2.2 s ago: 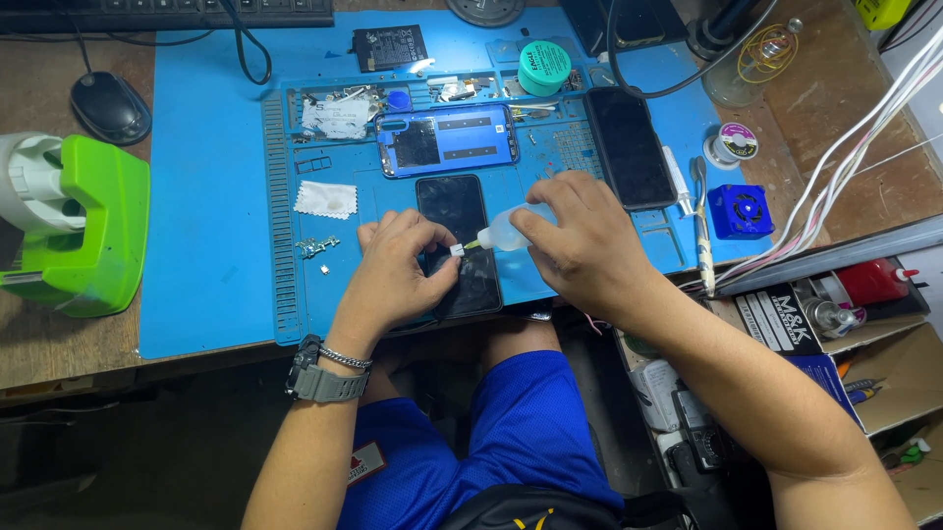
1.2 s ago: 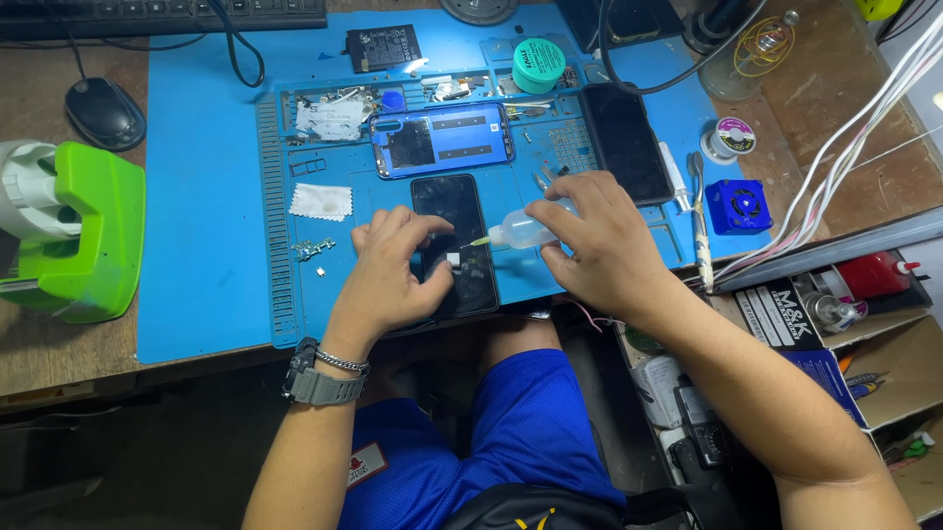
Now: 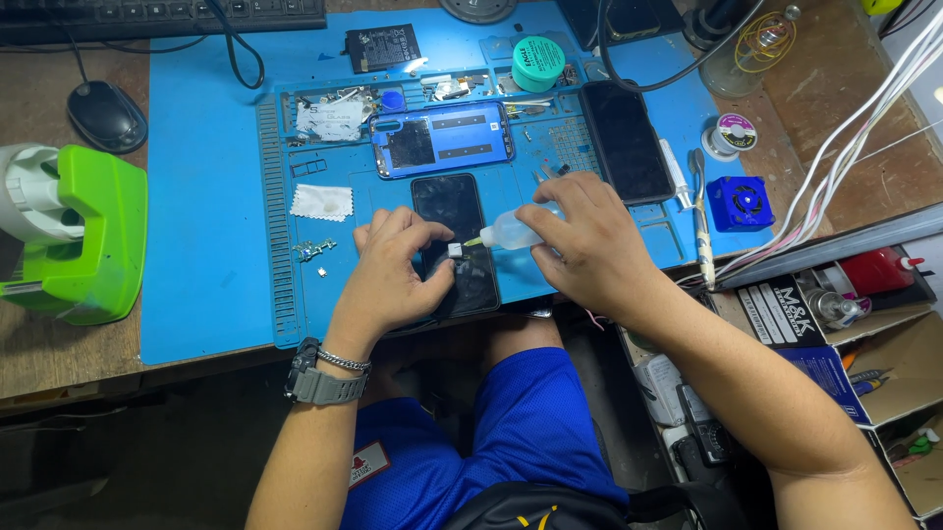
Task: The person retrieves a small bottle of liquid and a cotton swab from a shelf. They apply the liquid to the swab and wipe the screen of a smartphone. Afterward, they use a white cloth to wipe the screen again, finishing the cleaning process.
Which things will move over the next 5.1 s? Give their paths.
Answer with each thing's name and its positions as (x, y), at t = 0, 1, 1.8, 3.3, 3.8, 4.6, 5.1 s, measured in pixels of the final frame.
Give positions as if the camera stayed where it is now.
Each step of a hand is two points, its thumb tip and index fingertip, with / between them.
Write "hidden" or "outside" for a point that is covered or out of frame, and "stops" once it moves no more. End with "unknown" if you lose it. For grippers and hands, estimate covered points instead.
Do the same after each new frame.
small clear squeeze bottle with yellow nozzle: (516, 230) (679, 158) (689, 110) stops
small white cotton pad: (454, 250) (457, 251) (453, 255) (424, 213) (434, 215) hidden hidden
left hand: (453, 267)/(452, 242) (456, 267)/(458, 244) (425, 277)/(419, 266) (430, 332)/(396, 287) stops
right hand: (545, 230)/(524, 214) (655, 177)/(685, 147) (547, 253)/(542, 249) (434, 218)/(437, 213) (442, 219)/(447, 213) (426, 209)/(435, 206) (445, 299)/(456, 296)

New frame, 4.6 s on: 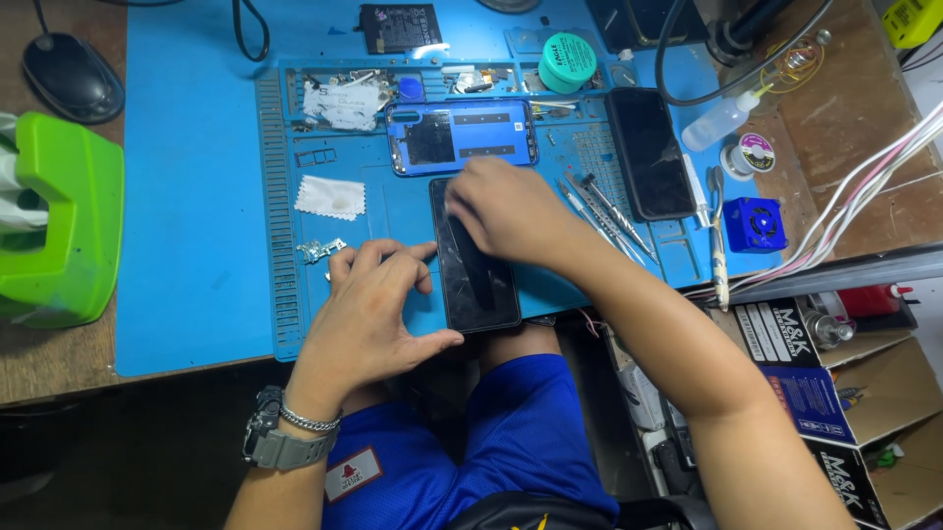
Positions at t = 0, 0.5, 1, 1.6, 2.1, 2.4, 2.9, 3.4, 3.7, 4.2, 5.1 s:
right hand: (453, 209)/(462, 206) (472, 309)/(483, 305) (447, 216)/(457, 213) (448, 192)/(457, 189) (438, 211)/(448, 207) (469, 284)/(481, 279) (452, 276)/(463, 268) (457, 316)/(467, 306) (454, 263)/(462, 258) (497, 321)/(506, 314) (434, 175)/(441, 175)

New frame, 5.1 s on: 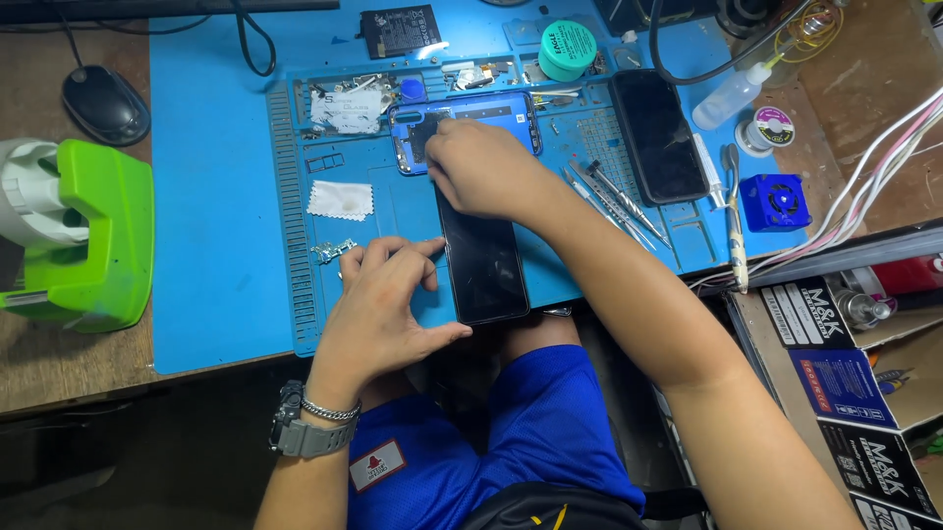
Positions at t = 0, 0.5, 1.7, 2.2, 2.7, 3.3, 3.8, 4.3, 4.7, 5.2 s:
right hand: (437, 172)/(444, 172) (447, 173)/(454, 173) (504, 244)/(512, 238) (461, 233)/(470, 229) (476, 270)/(479, 263) (501, 306)/(503, 301) (518, 296)/(521, 289) (524, 297)/(524, 289) (515, 229)/(518, 223) (512, 204)/(521, 200)

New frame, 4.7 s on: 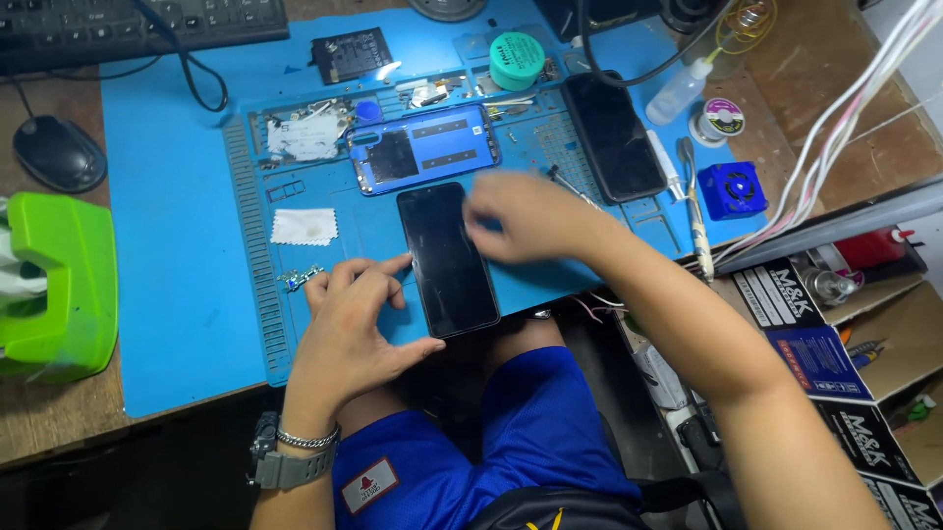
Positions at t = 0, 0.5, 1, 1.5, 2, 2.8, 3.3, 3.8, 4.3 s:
small white cotton pad: hidden hidden hidden hidden hidden hidden (475, 321) (480, 321) (448, 281)
right hand: (474, 239)/(477, 233) (469, 215)/(477, 210) (473, 263)/(480, 258) (453, 322)/(464, 318) (454, 329)/(455, 327) (464, 221)/(455, 217) (464, 289)/(449, 287) (481, 333)/(468, 314) (446, 279)/(457, 274)

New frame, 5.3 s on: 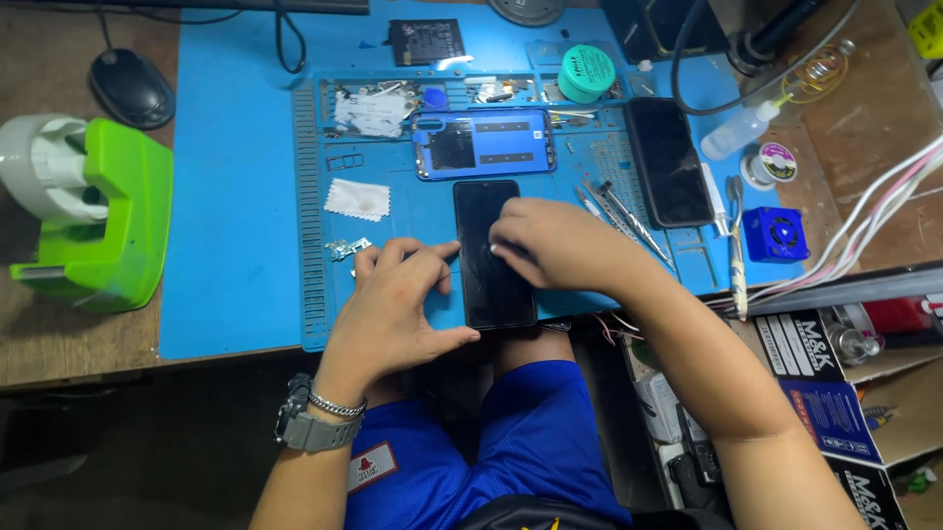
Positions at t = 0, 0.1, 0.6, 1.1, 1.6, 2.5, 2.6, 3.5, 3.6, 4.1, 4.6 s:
small white cotton pad: (494, 249) (497, 224) (488, 243) (493, 232) (484, 242) (479, 204) hidden hidden hidden (415, 196) (415, 196)
white cloth with zigzag edges: (358, 200) (358, 200) (358, 200) (358, 200) (358, 200) (358, 200) (358, 200) (358, 200) (351, 199) (493, 241) (494, 246)
right hand: (501, 247)/(504, 240) (501, 239)/(506, 233) (497, 241)/(500, 235) (500, 231)/(503, 226) (497, 241)/(497, 237) (482, 217)/(485, 215) (477, 246)/(481, 244) (374, 183)/(376, 175) (363, 197)/(366, 186) (497, 223)/(493, 222) (478, 317)/(503, 231)

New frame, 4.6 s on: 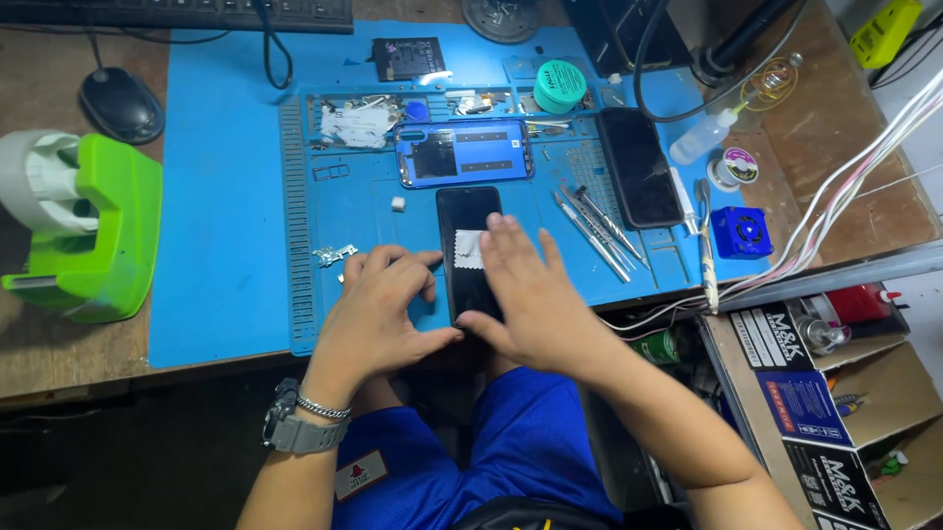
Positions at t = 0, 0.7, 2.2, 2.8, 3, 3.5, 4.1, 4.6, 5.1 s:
white cloth with zigzag edges: (476, 249) (464, 227) (444, 197) (441, 204) (451, 302) (448, 302) (443, 234) (453, 301) (494, 264)
right hand: (462, 317)/(484, 234) (431, 311)/(462, 225) (425, 262)/(441, 196) (425, 280)/(438, 205) (453, 398)/(451, 288) (444, 398)/(448, 288) (423, 329)/(443, 235) (442, 409)/(448, 296) (473, 348)/(494, 257)

